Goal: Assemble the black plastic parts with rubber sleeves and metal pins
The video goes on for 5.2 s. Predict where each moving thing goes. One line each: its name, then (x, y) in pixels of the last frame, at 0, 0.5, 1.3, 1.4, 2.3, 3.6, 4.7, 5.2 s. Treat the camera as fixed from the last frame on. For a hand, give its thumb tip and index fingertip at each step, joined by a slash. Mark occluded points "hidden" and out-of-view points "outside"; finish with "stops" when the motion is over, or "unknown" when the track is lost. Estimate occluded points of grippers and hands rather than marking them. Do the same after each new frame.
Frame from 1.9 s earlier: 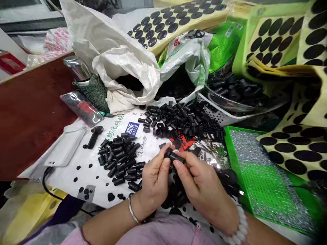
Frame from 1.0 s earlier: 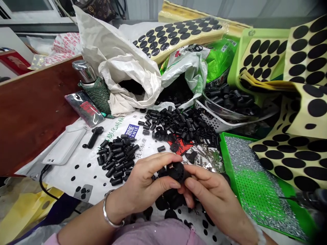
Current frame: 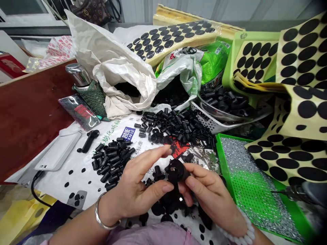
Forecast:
black flanged plastic part with metal pin: (176, 171) (183, 190) (175, 196) (174, 194) (176, 197) (174, 185) (177, 179) (179, 185)
left hand: (171, 186)/(169, 148) (180, 201)/(197, 178) (175, 216)/(183, 182) (175, 220)/(179, 183) (178, 222)/(192, 184) (179, 194)/(177, 173) (178, 186)/(184, 167) (172, 190)/(183, 178)
right hand: (186, 177)/(176, 170) (187, 187)/(183, 170) (183, 195)/(181, 179) (183, 196)/(178, 182) (181, 200)/(178, 182) (181, 196)/(179, 184) (190, 191)/(179, 179) (191, 190)/(185, 182)

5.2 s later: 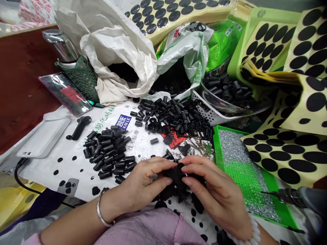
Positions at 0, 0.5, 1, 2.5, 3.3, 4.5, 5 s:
black flanged plastic part with metal pin: (176, 175) (179, 179) (181, 179) (172, 177) (175, 174) (179, 175) (176, 183)
left hand: (168, 180)/(181, 169) (170, 182)/(180, 170) (174, 179)/(182, 176) (178, 193)/(182, 166) (178, 191)/(183, 161) (176, 180)/(183, 168) (176, 185)/(181, 178)
right hand: (188, 180)/(183, 172) (184, 194)/(180, 166) (192, 192)/(185, 171) (186, 180)/(181, 181) (187, 176)/(186, 180) (190, 178)/(186, 176) (189, 186)/(185, 184)

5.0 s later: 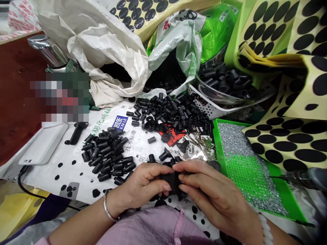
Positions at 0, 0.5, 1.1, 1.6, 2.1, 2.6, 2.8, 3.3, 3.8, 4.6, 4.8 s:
black flanged plastic part with metal pin: (172, 182) (170, 171) (169, 182) (171, 182) (173, 178) (174, 181) (176, 182) (181, 187) (189, 192) (171, 168) (170, 165)
left hand: (172, 184)/(178, 176) (169, 179)/(174, 169) (169, 192)/(175, 164) (177, 212)/(177, 164) (180, 202)/(182, 159) (168, 180)/(183, 161) (179, 198)/(189, 164) (186, 200)/(194, 170) (186, 203)/(201, 180) (160, 159)/(171, 150) (161, 160)/(171, 152)
right hand: (184, 184)/(179, 183) (176, 180)/(171, 165) (172, 187)/(161, 174) (173, 189)/(168, 178) (182, 183)/(179, 172) (182, 187)/(177, 173) (184, 189)/(178, 175) (188, 188)/(186, 176) (187, 188)/(187, 177) (174, 178)/(173, 162) (177, 171)/(171, 178)

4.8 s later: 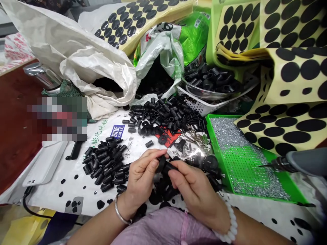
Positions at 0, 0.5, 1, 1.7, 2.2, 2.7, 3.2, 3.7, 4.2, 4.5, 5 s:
black flanged plastic part with metal pin: (166, 166) (167, 168) (167, 169) (168, 169) (172, 179) (185, 181) (189, 177) (186, 172) (175, 157) (174, 154) (168, 153)
left hand: (157, 162)/(166, 153) (157, 162)/(166, 154) (158, 163)/(167, 156) (170, 181)/(174, 155) (184, 198)/(175, 160) (204, 215)/(183, 165) (207, 204)/(189, 165) (176, 180)/(186, 161) (170, 162)/(173, 144) (168, 159)/(172, 145) (163, 158)/(166, 144)
right hand: (172, 170)/(168, 178) (172, 166)/(169, 183) (173, 175)/(171, 188) (177, 180)/(169, 169) (181, 180)/(176, 167) (182, 187)/(183, 192) (187, 182)/(190, 171) (189, 177)/(190, 169) (180, 165)/(180, 157) (175, 161)/(177, 160) (170, 155)/(172, 167)

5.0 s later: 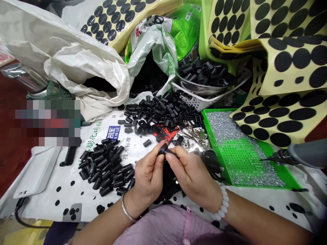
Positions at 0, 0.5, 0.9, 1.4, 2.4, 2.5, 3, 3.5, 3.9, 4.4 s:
black flanged plastic part with metal pin: (166, 151) (185, 168) hidden hidden hidden hidden hidden hidden hidden hidden
left hand: (161, 157)/(163, 143) (132, 154)/(133, 143) (138, 155)/(139, 147) (140, 154)/(141, 147) (142, 161)/(142, 150) (138, 158)/(138, 148) (138, 175)/(136, 160) (140, 176)/(137, 162) (161, 142)/(157, 137) (171, 139)/(169, 128)
right hand: (168, 154)/(171, 165) (190, 169)/(184, 161) (189, 144)/(184, 139) (192, 135)/(193, 137) (190, 129)/(189, 129) (191, 128)/(190, 129) (191, 132)/(188, 130) (191, 132)/(188, 132) (193, 130)/(187, 128) (202, 131)/(197, 130)

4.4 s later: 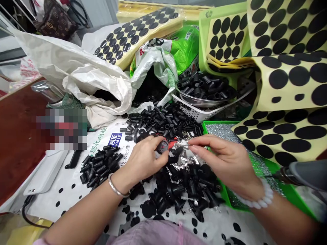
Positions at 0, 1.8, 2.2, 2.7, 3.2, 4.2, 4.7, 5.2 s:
black round plastic disc: (162, 147) (175, 173) (176, 175) (178, 172) (180, 169) (161, 175) (164, 183) (164, 185)
small metal pin: (183, 143) hidden (179, 173) (179, 170) (180, 168) (160, 174) hidden hidden
black cylindrical sleeve: hidden hidden hidden (105, 165) (109, 163) (152, 176) (156, 182) (157, 185)
left hand: (166, 151)/(165, 139) (182, 183)/(183, 173) (166, 185)/(172, 180) (109, 167)/(112, 161) (111, 166)/(109, 162) (154, 180)/(158, 170) (158, 187)/(161, 176) (156, 190)/(160, 181)
right hand: (193, 146)/(189, 145) (182, 173)/(181, 180) (183, 177)/(180, 177) unknown

